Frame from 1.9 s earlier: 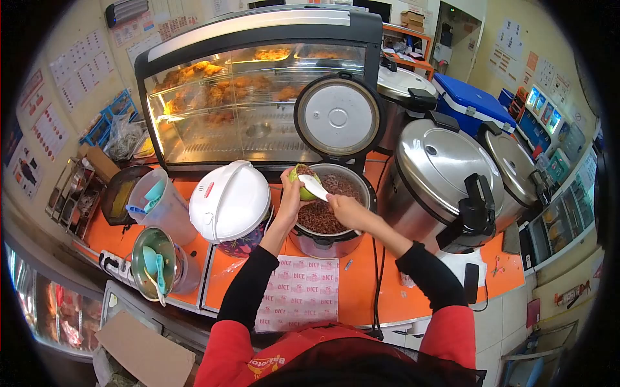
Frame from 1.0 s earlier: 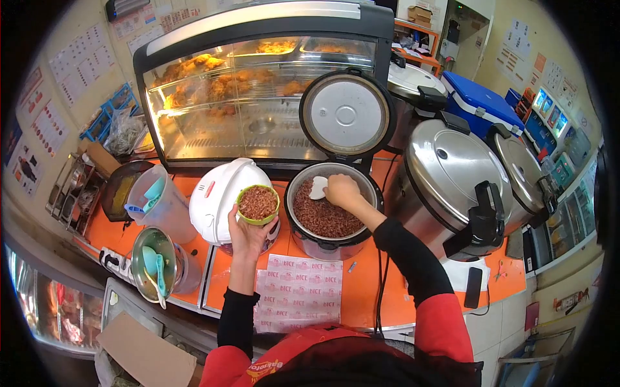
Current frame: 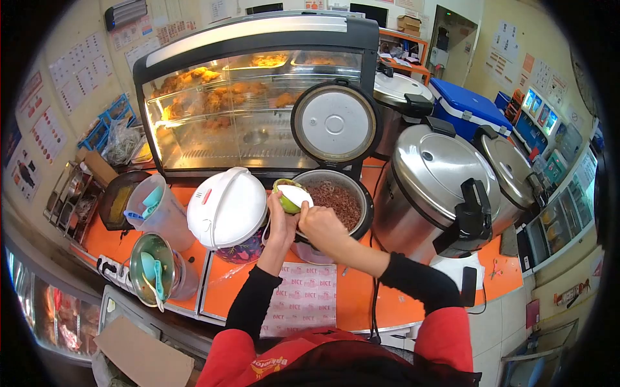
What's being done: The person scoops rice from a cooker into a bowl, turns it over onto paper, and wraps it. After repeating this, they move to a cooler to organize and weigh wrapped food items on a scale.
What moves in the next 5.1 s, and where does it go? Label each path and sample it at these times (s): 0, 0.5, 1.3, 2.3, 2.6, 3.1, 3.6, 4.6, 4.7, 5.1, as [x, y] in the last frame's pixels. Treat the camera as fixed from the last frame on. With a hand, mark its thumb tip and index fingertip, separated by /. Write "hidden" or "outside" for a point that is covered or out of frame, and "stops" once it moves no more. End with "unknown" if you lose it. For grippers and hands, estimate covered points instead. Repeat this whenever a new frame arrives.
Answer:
small green bowl: [288, 196] [283, 198] [313, 285] [307, 299] [352, 213] [326, 190] stops
white rice paddle: [299, 198] [296, 200] [336, 205] stops
left hand: [279, 192]/[282, 190] [272, 195]/[271, 189] [286, 302]/[270, 284] [293, 334]/[287, 316] [291, 331]/[288, 326] [287, 332]/[287, 326] [278, 304]/[273, 301] [272, 303]/[268, 296] [271, 303]/[270, 299] [310, 330]/[311, 320]
right hand: [312, 216]/[312, 210] [309, 204]/[316, 215] [327, 284]/[301, 276] [301, 310]/[297, 284] [329, 230]/[342, 198] [329, 327]/[326, 320] [328, 300]/[330, 296] [321, 290]/[317, 274] [314, 285]/[308, 268] [307, 286]/[302, 279]

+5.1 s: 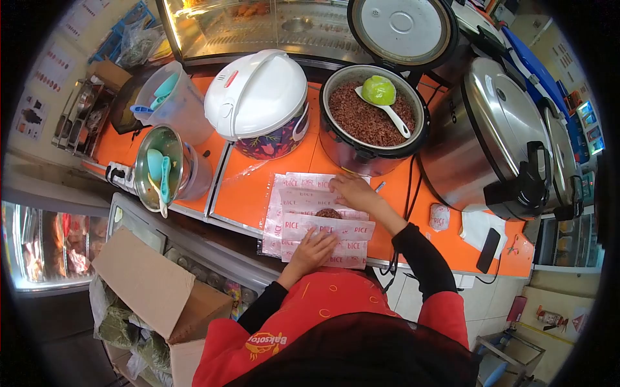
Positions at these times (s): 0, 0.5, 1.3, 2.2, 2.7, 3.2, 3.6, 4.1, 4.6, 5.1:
small green bowl: [379, 91] [379, 91] [379, 91] [379, 91] [379, 91] [382, 92] [367, 84] [264, 119] [280, 163] [305, 181]
white rice paddle: [389, 112] [389, 112] [389, 112] [389, 112] [389, 112] [389, 112] [385, 108] [386, 97] [382, 104] [380, 84]
pink printed rice wrapping paper: [325, 217] [323, 224] [326, 225] [332, 218] [399, 234] [432, 250] stops
left hand: [330, 250]/[333, 238] [308, 233]/[303, 224] [307, 237]/[310, 228] [332, 232]/[322, 203] [399, 242]/[396, 219] [392, 108]/[406, 90] [371, 86]/[374, 66] [231, 114]/[261, 104] [241, 157]/[277, 145] [270, 169]/[301, 163]
right hand: [337, 196]/[333, 188] [344, 239]/[340, 233] [350, 236]/[350, 230] [336, 235]/[347, 206] [399, 236]/[398, 224] [431, 253]/[445, 246] [409, 138]/[414, 128] [401, 106]/[407, 101] [386, 99]/[392, 92] [387, 83]/[393, 74]

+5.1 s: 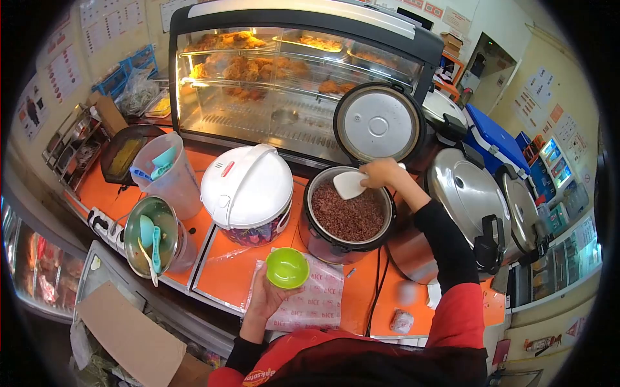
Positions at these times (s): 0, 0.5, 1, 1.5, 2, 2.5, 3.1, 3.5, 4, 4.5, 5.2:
small green bowl: [288, 269] [305, 228] [337, 199] [332, 200] [330, 180] [326, 184] [303, 260] [305, 296] [302, 295] [351, 217] [346, 221]
white rice paddle: [355, 183] [354, 195] [361, 210] [345, 205] [367, 168] [342, 184] [353, 201] stops
left hand: [263, 261]/[289, 256] [307, 233]/[296, 214] [350, 206]/[335, 190] [349, 188]/[324, 178] [324, 172]/[332, 172] [322, 178]/[328, 171] [289, 275]/[293, 258] [302, 320]/[277, 293] [304, 318]/[277, 291] [284, 326]/[283, 320] [275, 322]/[279, 316]
right hand: [361, 186]/[367, 177] [374, 203]/[369, 194] [371, 224]/[375, 222] [349, 217]/[350, 217] [387, 187]/[390, 182] [364, 191]/[363, 201] [325, 275]/[318, 249] [305, 304]/[310, 281] [301, 307]/[299, 284] [339, 232]/[359, 206] [337, 319]/[336, 315]

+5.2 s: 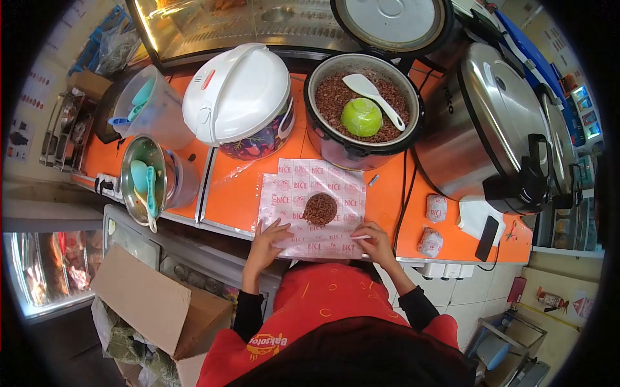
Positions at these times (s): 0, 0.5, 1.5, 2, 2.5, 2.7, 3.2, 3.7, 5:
pink printed rice wrapping paper: [318, 209] [317, 206] [317, 207] [317, 218] [323, 227] [313, 215] stops
left hand: [287, 246]/[291, 239] [282, 207]/[275, 206] [286, 208]/[282, 197] [317, 256]/[317, 249] [326, 245]/[324, 234] [291, 223]/[285, 211] [297, 229]/[301, 219] [292, 238]/[297, 226] [270, 208]/[273, 201]
right hand: [357, 239]/[357, 234] [348, 211]/[351, 206] [337, 193]/[336, 174] [335, 192]/[333, 179] [337, 236]/[329, 228] [337, 238]/[333, 230] [339, 238]/[337, 233] [342, 244]/[344, 232] [341, 244]/[342, 232]

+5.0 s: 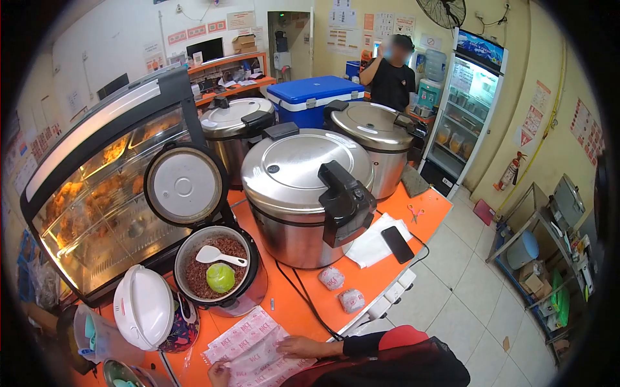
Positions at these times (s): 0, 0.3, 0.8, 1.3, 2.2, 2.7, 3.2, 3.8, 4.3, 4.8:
pink printed rice wrapping paper: [258, 357] [256, 355] [259, 355] [260, 356] [258, 353] [259, 355] [269, 340] [378, 276] [368, 279] [373, 274]
left hand: [226, 370]/[225, 365] [226, 369]/[215, 361] [251, 372]/[246, 364] [251, 374]/[244, 364] [250, 365]/[239, 357] [255, 367]/[245, 357] [265, 339]/[263, 336] [380, 277]/[366, 275] [369, 281]/[357, 274] [432, 147]/[423, 138]
right hand: [286, 358]/[279, 351] [286, 357]/[278, 350] [286, 358]/[278, 350] [286, 358]/[279, 350] [276, 346]/[268, 338] [273, 348]/[261, 338] [274, 349]/[266, 326] [411, 285]/[412, 267] [456, 208]/[450, 202] [431, 118]/[426, 114]

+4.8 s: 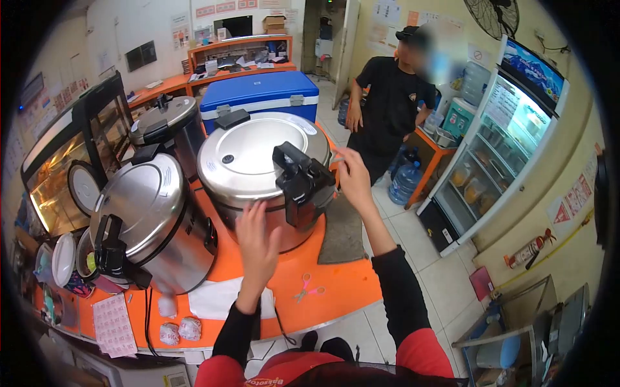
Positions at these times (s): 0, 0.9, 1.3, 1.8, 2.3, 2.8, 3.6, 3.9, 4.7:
large steel cooker lid with black handle: [262, 155] [267, 111] [265, 135] [262, 156] stops
left hand: [278, 228]/[262, 205] [296, 65]/[295, 80] [311, 113]/[304, 118] [317, 172]/[295, 164] [314, 172]/[291, 166] [313, 172]/[293, 166] [314, 173]/[293, 166] stops
right hand: [343, 162]/[336, 150] [346, 110]/[333, 107] [341, 106]/[335, 102] [329, 153]/[321, 145] [384, 117]/[384, 112] [370, 149]/[372, 147] [296, 107]/[309, 85] [297, 114]/[312, 92] [289, 119]/[281, 94]

